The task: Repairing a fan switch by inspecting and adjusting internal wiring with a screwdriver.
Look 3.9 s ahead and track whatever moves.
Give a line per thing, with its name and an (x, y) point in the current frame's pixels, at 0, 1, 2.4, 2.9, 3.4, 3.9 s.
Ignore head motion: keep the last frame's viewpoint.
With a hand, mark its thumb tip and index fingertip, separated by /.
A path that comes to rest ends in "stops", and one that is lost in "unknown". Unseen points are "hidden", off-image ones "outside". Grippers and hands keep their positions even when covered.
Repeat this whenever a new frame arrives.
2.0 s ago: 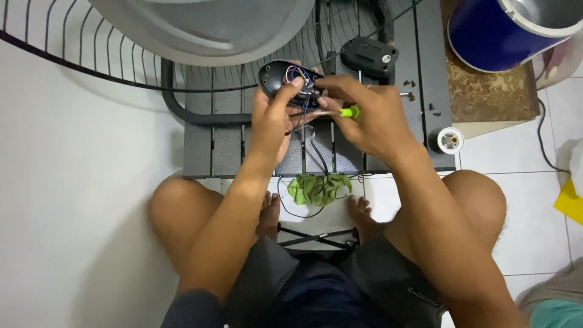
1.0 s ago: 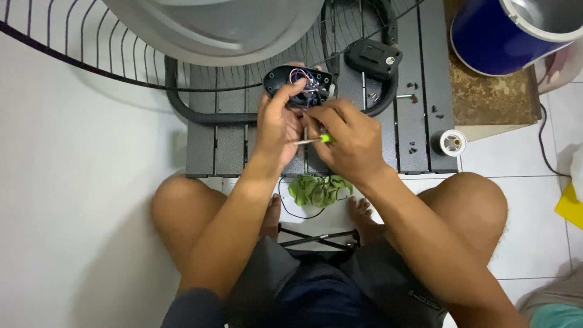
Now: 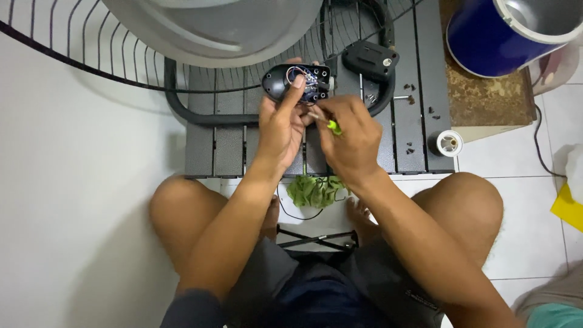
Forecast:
green-handled screwdriver: (332, 126) (334, 126) (325, 127) (346, 110) stops
left hand: (300, 84)/(298, 61) (300, 83)/(296, 63) (305, 81)/(303, 61) (298, 71)/(296, 62) (294, 80)/(291, 54) (293, 78)/(299, 77)
right hand: (320, 114)/(321, 102) (316, 109)/(315, 105) (324, 97)/(315, 97) (311, 96)/(338, 98) (315, 118)/(312, 123) (316, 104)/(312, 118)

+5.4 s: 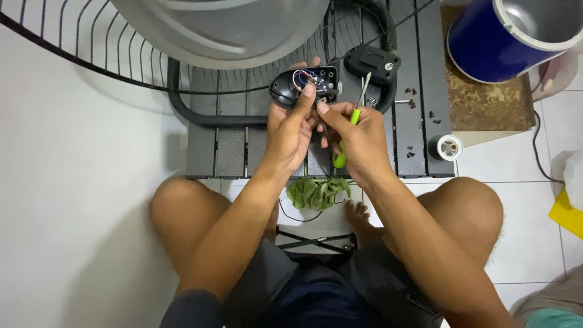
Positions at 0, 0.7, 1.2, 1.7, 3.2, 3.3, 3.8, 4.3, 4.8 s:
green-handled screwdriver: (355, 117) (357, 117) (357, 117) (356, 117) (364, 113) (365, 113) (366, 113) (366, 111) (362, 113)
left hand: (309, 89)/(302, 67) (316, 89)/(304, 67) (310, 87)/(297, 64) (314, 94)/(302, 69) (324, 104)/(303, 69) stops
right hand: (323, 106)/(323, 118) (330, 103)/(325, 115) (328, 109)/(326, 116) (331, 105)/(329, 117) (333, 105)/(341, 103) (334, 105)/(341, 104) (337, 106)/(343, 104) (337, 105)/(342, 102) (332, 109)/(340, 104)

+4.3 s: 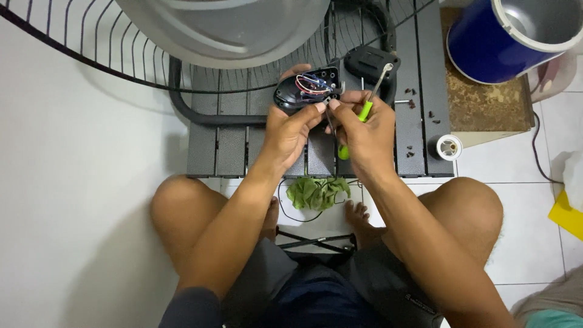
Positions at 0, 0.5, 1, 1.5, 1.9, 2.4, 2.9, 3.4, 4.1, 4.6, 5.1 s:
green-handled screwdriver: (366, 109) (362, 111) (421, 92) (392, 87) (365, 96) (399, 95) (372, 106) (371, 107) stops
left hand: (323, 106)/(306, 68) (325, 108)/(307, 70) (323, 107)/(310, 76) (317, 108)/(319, 98) (325, 110)/(312, 93) (327, 110)/(315, 95) (330, 113)/(319, 98) (327, 115)/(319, 97) (334, 110)/(328, 90) (331, 110)/(324, 96) (335, 112)/(327, 98)
right hand: (336, 103)/(342, 100) (332, 107)/(339, 103) (393, 88)/(392, 88) (384, 99)/(382, 93) (363, 109)/(361, 103) (365, 107)/(368, 104) (337, 109)/(341, 111) stops

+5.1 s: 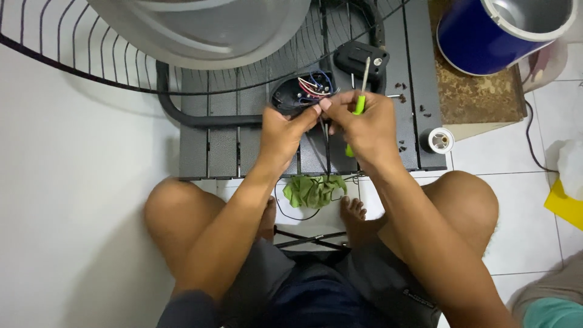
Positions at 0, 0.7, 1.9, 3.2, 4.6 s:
green-handled screwdriver: (360, 105) (356, 106) (347, 119) (345, 116) (340, 114)
left hand: (326, 107)/(318, 94) (325, 109)/(319, 97) (314, 105)/(309, 88) (315, 107)/(303, 78) (307, 102)/(305, 91)
right hand: (324, 103)/(328, 105) (325, 104)/(329, 108) (349, 126)/(339, 113) (350, 121)/(345, 116) (344, 120)/(354, 115)

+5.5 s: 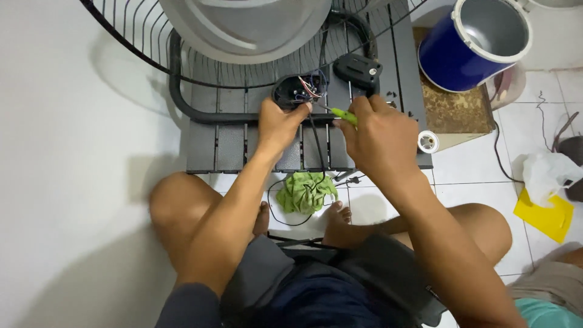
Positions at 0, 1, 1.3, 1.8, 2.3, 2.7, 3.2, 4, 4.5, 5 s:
right hand: (343, 122)/(358, 113) (343, 121)/(356, 123) (343, 127)/(351, 113) (345, 125)/(354, 114) (343, 126)/(354, 116) (339, 126)/(351, 122) (341, 123)/(352, 123) (339, 120)/(351, 122) (339, 135)/(349, 114) (345, 124)/(354, 119)

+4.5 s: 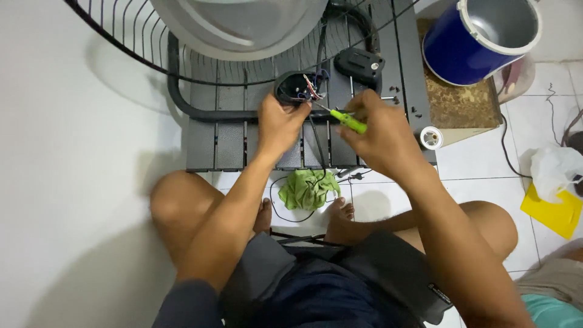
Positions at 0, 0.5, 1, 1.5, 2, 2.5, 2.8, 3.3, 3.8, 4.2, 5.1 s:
green-handled screwdriver: (339, 116) (342, 113) (357, 115) (349, 95) (330, 99) (370, 83) (366, 89) (375, 83) (360, 85) stops
left hand: (310, 106)/(305, 91) (311, 107)/(304, 88) (311, 103)/(306, 90) (325, 107)/(320, 93) (321, 89)/(320, 93) (312, 85)/(311, 87) (315, 85)/(314, 87) (315, 79)/(311, 83) (313, 79)/(307, 79) (315, 80)/(309, 79) (315, 91)/(310, 85)
right hand: (342, 131)/(352, 109) (348, 119)/(358, 115) (364, 128)/(372, 116) (333, 102)/(336, 85) (328, 105)/(323, 97) (353, 92)/(351, 87) (347, 89)/(345, 93) (349, 92)/(350, 84) (342, 96)/(340, 87) stops

